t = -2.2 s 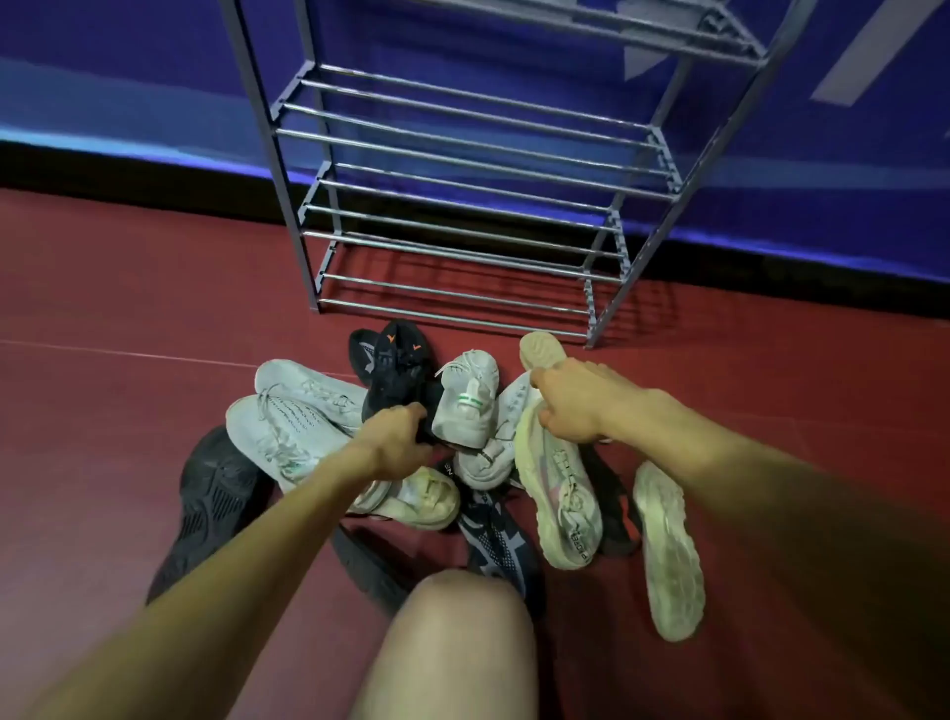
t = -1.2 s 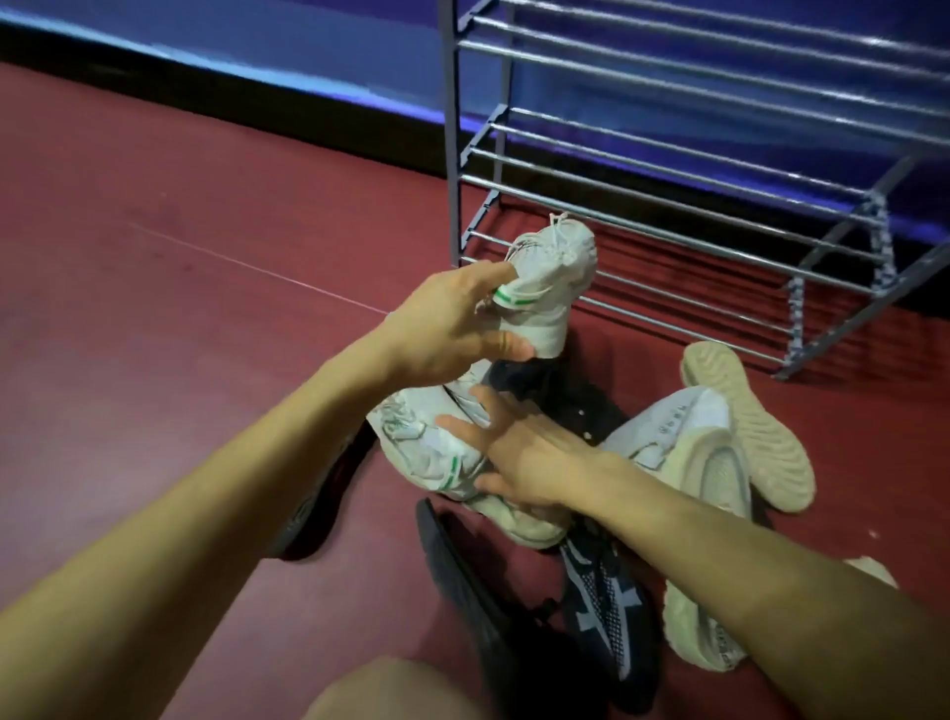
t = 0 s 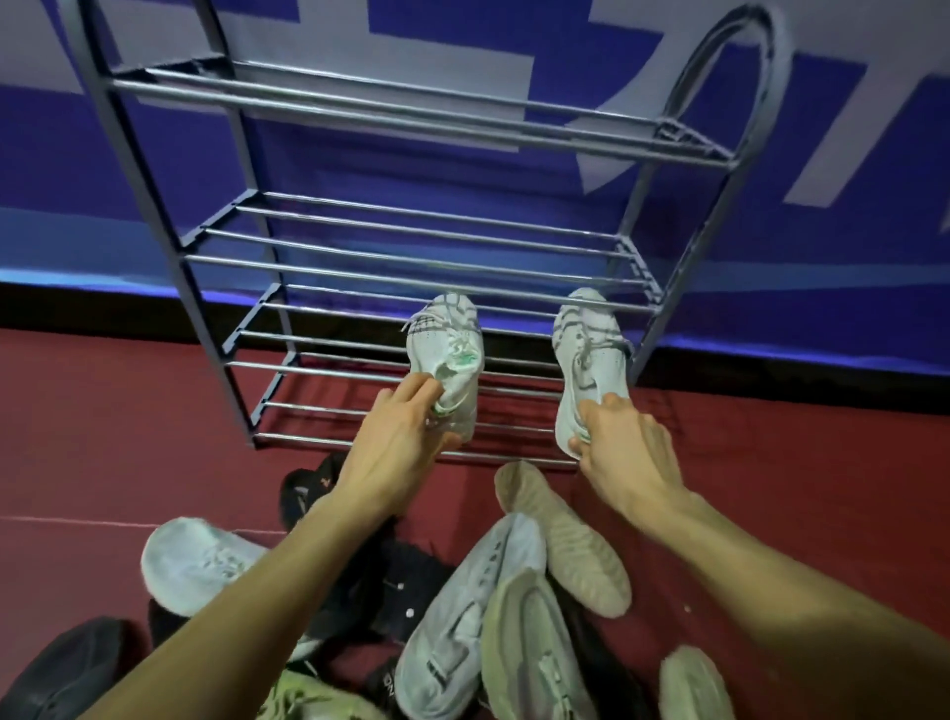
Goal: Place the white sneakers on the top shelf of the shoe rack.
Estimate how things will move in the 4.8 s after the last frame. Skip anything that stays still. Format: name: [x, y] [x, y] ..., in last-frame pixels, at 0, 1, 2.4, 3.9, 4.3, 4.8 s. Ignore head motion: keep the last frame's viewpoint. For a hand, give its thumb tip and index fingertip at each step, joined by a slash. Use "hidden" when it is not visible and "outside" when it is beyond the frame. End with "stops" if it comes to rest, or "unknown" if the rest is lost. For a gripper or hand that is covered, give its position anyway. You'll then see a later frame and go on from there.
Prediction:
white sneaker with green tag: [445, 356] [507, 332] [508, 341] stops
white sneaker with green tag: [591, 364] [562, 332] [566, 347] stops
white sneaker with black label: [215, 574] [215, 574] [225, 587] [380, 338] [376, 332] [370, 330]
white sneaker with black label: [468, 616] [468, 616] [408, 580] [447, 335] [438, 339] [431, 339]
left hand: [460, 438]/[447, 409] [512, 384]/[511, 365] [251, 601]/[210, 591] [390, 393]/[368, 365] [377, 378]/[367, 365] [362, 390]/[344, 353]
right hand: [574, 431]/[583, 415] [560, 383]/[544, 367] [447, 548]/[442, 547] [437, 398]/[453, 351] [453, 389]/[456, 377] [441, 387]/[442, 363]

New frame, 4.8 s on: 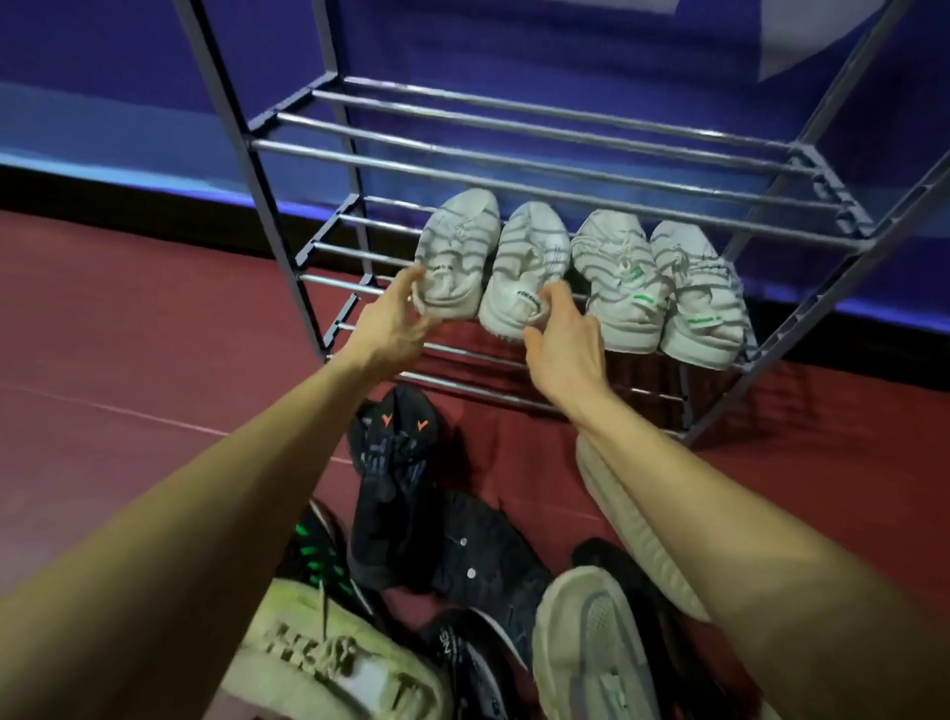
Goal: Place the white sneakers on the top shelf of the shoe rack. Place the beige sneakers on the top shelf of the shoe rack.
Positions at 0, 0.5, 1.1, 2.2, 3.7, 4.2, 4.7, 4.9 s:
beige sneaker with lime accent: [334, 661] [334, 661] [334, 661] [373, 619] [783, 551] [713, 541] [692, 484] [693, 486]
chunky cream sneaker with pink patches: outside outside outside outside outside [740, 522] [624, 598] [633, 590]
black sneaker with orange toe marks: [395, 487] [395, 487] [488, 504] [603, 509] stops
left hand: [442, 321]/[425, 275] [360, 507]/[345, 521] [456, 533]/[464, 576] [386, 587]/[410, 572] outside [761, 613]/[808, 488] [650, 688]/[680, 689] outside
right hand: [535, 327]/[538, 298] [469, 480]/[462, 487] [521, 502]/[526, 524] [598, 525]/[572, 519] [832, 558]/[817, 559] [722, 517]/[706, 533] [718, 476]/[702, 474] [718, 482]/[694, 494]

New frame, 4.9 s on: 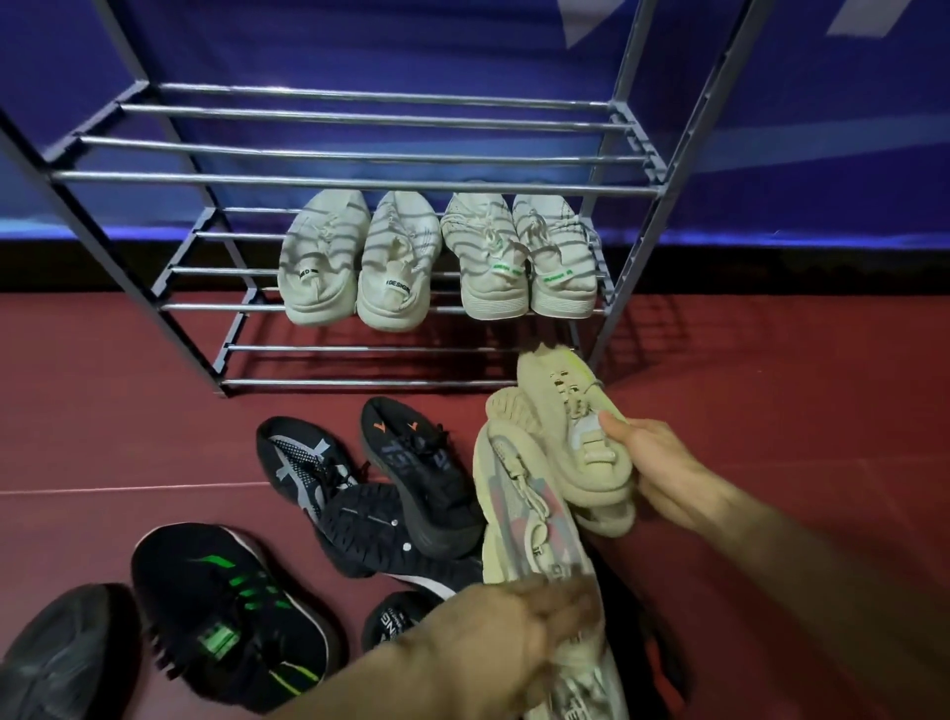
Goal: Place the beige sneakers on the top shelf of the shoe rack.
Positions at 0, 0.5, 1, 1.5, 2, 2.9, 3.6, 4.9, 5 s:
beige sneaker with lime accent: [574, 425] [477, 454] [394, 463] [380, 475] [380, 475] [380, 475] [380, 475] [394, 483] [395, 485]
beige sneaker with lime accent: [534, 438] [534, 438] [534, 438] [534, 438] [534, 438] [534, 438] [534, 438] [465, 453] [485, 463]
chunky cream sneaker with pink patches: [582, 690] [582, 690] [582, 690] [550, 639] [518, 511] [412, 295] [475, 89] [511, 140] [511, 140]
chunky cream sneaker with pink patches: [531, 527] [535, 631] [549, 524] [595, 506] [597, 481] [581, 227] [593, 111] [608, 141] [608, 141]
left hand: [564, 658]/[610, 618] [475, 467]/[476, 488] [369, 494]/[377, 501] [502, 523]/[474, 530] [450, 384]/[459, 415] [347, 224]/[372, 240] [532, 147]/[485, 131] [380, 491]/[381, 529] [362, 523]/[373, 522]
right hand: [594, 416]/[579, 430] [504, 447]/[497, 478] [548, 497]/[549, 498] [591, 463]/[585, 465] [611, 476]/[593, 447] [599, 213]/[587, 194] [563, 165]/[599, 123] [518, 452]/[481, 420] [510, 450]/[490, 415]

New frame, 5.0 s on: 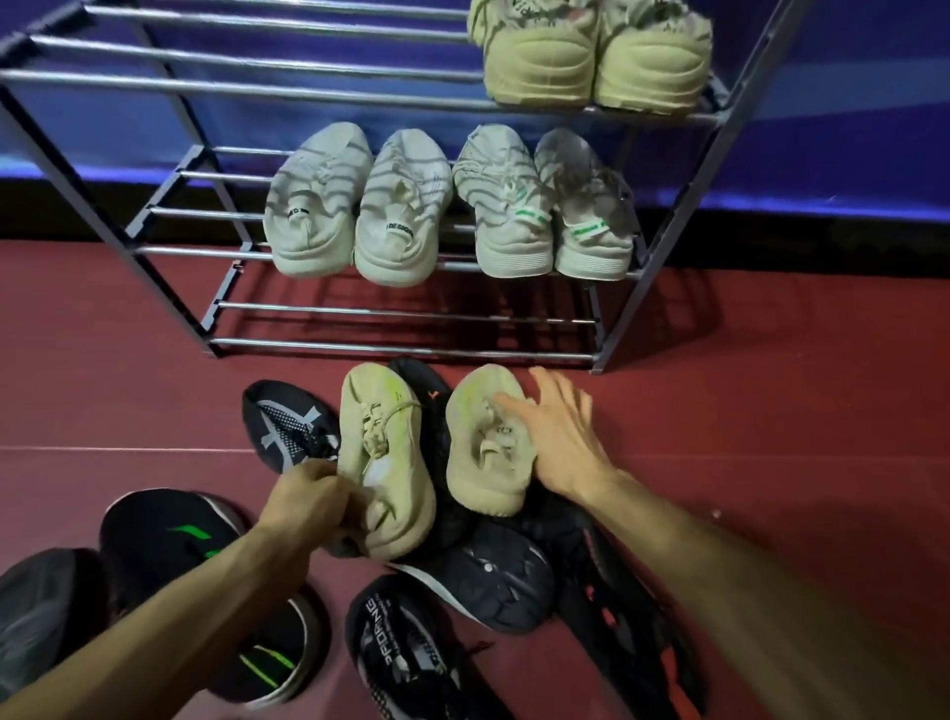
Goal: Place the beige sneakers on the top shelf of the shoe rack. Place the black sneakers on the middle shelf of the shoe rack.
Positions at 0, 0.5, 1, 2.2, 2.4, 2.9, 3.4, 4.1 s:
beige sneaker with lime accent: [384, 459] [390, 408] [526, 412] [568, 312] [568, 314] [567, 319] stops
beige sneaker with lime accent: [490, 439] [491, 432] [462, 440] [491, 312] [488, 313] [497, 307] stops
black sneaker with orange toe marks: [430, 423] [430, 423] [430, 423] [430, 423] [430, 423] [430, 423] [386, 466] [303, 462]
left hand: [348, 499]/[361, 498] [351, 466]/[384, 467] [479, 414]/[489, 455] [467, 346]/[462, 319] [489, 361]/[497, 346] [438, 389]/[444, 381] [250, 465]/[248, 483] [225, 510]/[211, 542]
right hand: [518, 427]/[498, 388] [498, 440]/[493, 442] [546, 411]/[536, 421] [565, 357]/[566, 343] [565, 353]/[566, 342] [571, 386]/[569, 334] [445, 456]/[456, 474] [422, 424]/[433, 434]

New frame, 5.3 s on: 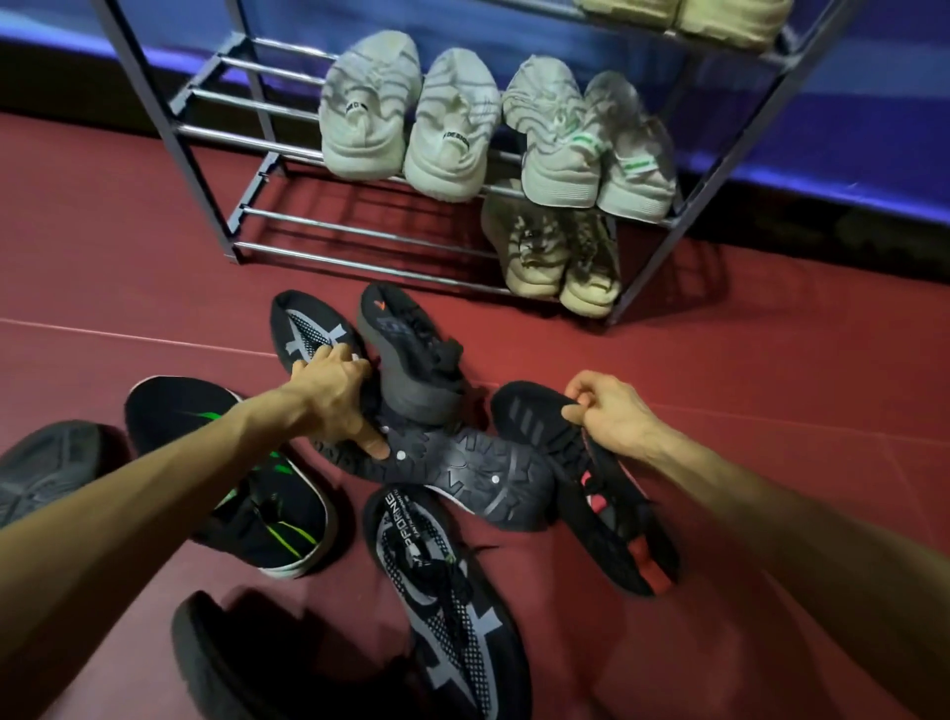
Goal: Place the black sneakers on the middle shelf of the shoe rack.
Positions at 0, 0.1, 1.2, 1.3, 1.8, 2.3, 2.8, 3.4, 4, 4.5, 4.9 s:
black sneaker with orange toe marks: [413, 355] [413, 355] [413, 355] [362, 362] [427, 365] stops
black sneaker with green stripes: [438, 463] [425, 448] [364, 448] [366, 452] [321, 415] [226, 386] [117, 369] [385, 237] [388, 235] [390, 238] [374, 230]
black sneaker with green stripes: [237, 478] [237, 478] [237, 478] [237, 478] [237, 478] [237, 478] [225, 501] [459, 258] [451, 248] stops
black sneaker with red accents: [586, 487] [578, 459] [533, 411] stops
left hand: [389, 458]/[369, 384] [369, 458]/[369, 398] [221, 363]/[235, 385] [267, 362]/[280, 379] [237, 340]/[250, 327] [230, 413]/[247, 428] [75, 371]/[121, 399] [354, 195]/[368, 226] [400, 299]/[388, 267] [402, 304]/[384, 264] [387, 298]/[361, 258]
right hand: [567, 412]/[569, 403] [566, 385]/[570, 378] [417, 376]/[419, 403] [388, 399]/[404, 413] [391, 388]/[395, 374] [250, 395]/[264, 412] [276, 456]/[307, 473] [497, 259]/[501, 280] [465, 292]/[468, 255] [462, 290]/[465, 256] [469, 284]/[470, 249]

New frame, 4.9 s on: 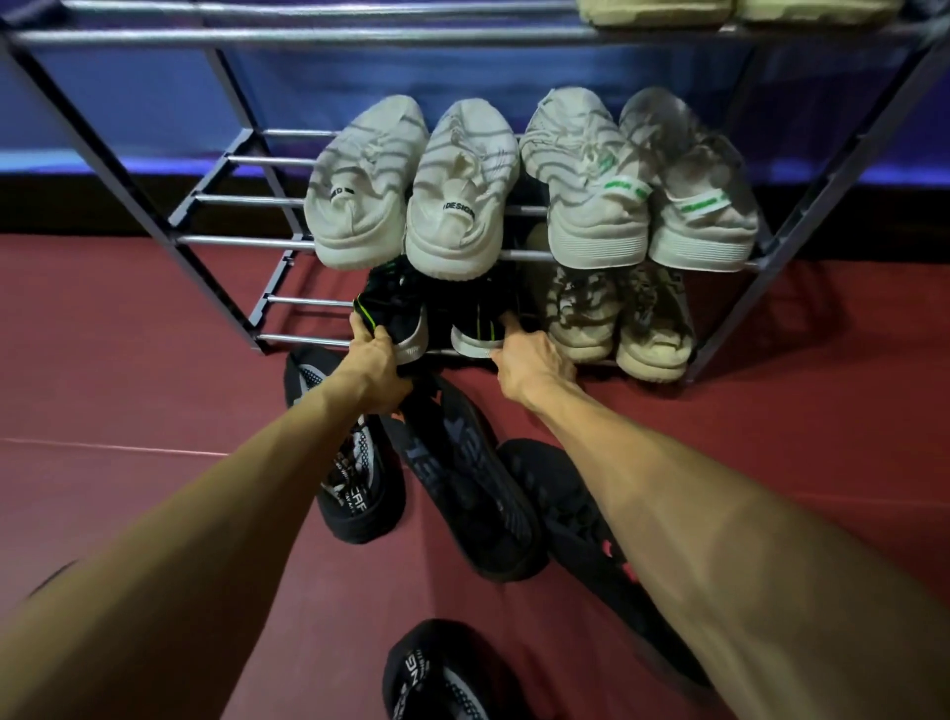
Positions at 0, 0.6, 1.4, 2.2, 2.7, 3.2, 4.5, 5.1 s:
black sneaker with grey pattern: [450, 677] [450, 677] [450, 677] outside [271, 525] [218, 563] outside outside
black sneaker with grey pattern: [346, 450] [346, 450] [346, 450] [346, 450] [346, 450] [351, 521] outside outside
left hand: [410, 384]/[381, 340] [382, 395]/[390, 380] [324, 440]/[333, 432] [317, 642]/[337, 649] [89, 581]/[168, 563] [238, 605]/[255, 588] [331, 11]/outside [322, 6]/outside
right hand: [505, 355]/[503, 313] [498, 398]/[499, 323] [491, 405]/[497, 348] [419, 679]/[426, 642] [393, 410]/[390, 389] [366, 509]/[398, 519] outside outside

